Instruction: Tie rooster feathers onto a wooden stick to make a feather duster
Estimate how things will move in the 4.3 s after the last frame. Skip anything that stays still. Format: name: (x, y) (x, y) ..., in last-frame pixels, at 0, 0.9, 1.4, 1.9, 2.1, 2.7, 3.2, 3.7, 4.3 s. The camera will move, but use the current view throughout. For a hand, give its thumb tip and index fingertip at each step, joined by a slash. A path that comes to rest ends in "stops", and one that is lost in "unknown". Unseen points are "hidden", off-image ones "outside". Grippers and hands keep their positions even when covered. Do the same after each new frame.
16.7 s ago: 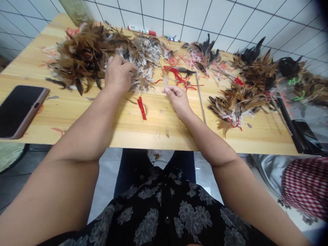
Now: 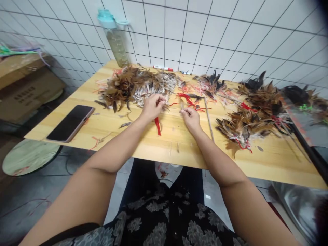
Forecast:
small bunch of brown feathers: (182, 106) (183, 104) (181, 104) (180, 106) (178, 107) (174, 110) (176, 110) (178, 107) (175, 106)
long dark brown feather: hidden hidden hidden (163, 93) (166, 99) (166, 98) (170, 98) (166, 97) (173, 103)
left hand: (161, 102)/(164, 103) (152, 100)/(156, 99) (150, 106)/(151, 106) (162, 105)/(157, 104) (174, 109)/(163, 109) (176, 103)/(166, 106) (179, 104)/(168, 107) (176, 102)/(164, 103) (176, 112)/(170, 112)
right hand: (179, 110)/(179, 114) (182, 109)/(182, 112) (179, 109)/(179, 113) (176, 111)/(177, 114) (173, 111)/(174, 115) (168, 110)/(174, 117) (166, 113)/(173, 118) (171, 108)/(178, 117) (168, 110)/(173, 117)

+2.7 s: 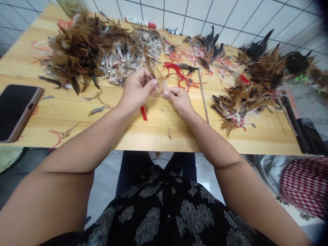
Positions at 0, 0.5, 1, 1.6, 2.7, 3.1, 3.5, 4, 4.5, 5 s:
small bunch of brown feathers: (162, 86) (164, 86) (167, 82) (163, 81) (158, 88) (160, 86) (158, 85) (158, 84) (159, 78) (160, 77)
long dark brown feather: (150, 68) (155, 69) (150, 67) (160, 76) (153, 72) (154, 74) (154, 73) (154, 74) hidden hidden
left hand: (163, 76)/(151, 81) (168, 78)/(154, 82) (164, 74)/(148, 77) (165, 89)/(157, 89) (165, 79)/(155, 84) (168, 82)/(157, 85) (166, 81)/(153, 83) (167, 85)/(156, 88) (168, 85)/(156, 87) (165, 88)/(160, 87)

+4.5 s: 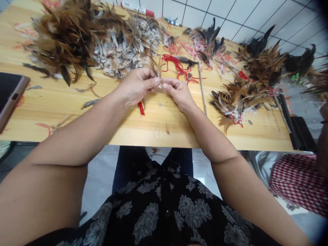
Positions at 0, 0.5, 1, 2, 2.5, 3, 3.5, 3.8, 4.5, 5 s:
small bunch of brown feathers: (157, 70) (158, 70) (172, 63) (169, 63) (163, 68) (157, 72) (169, 64) (162, 67) (162, 68) (169, 65)
left hand: (167, 78)/(155, 80) (164, 82)/(158, 80) (143, 72)/(134, 70) (144, 71)/(134, 71) (152, 81)/(149, 85) (154, 78)/(151, 86) (156, 74)/(150, 74) (162, 85)/(159, 87) (164, 78)/(156, 80) (134, 79)/(129, 77)
right hand: (155, 80)/(159, 85) (151, 82)/(163, 90) (158, 73)/(167, 83) (162, 75)/(163, 85) (158, 80)/(160, 85) (157, 86)/(159, 89) (158, 74)/(164, 87) (153, 82)/(162, 91) (153, 81)/(161, 91) (159, 75)/(162, 88)

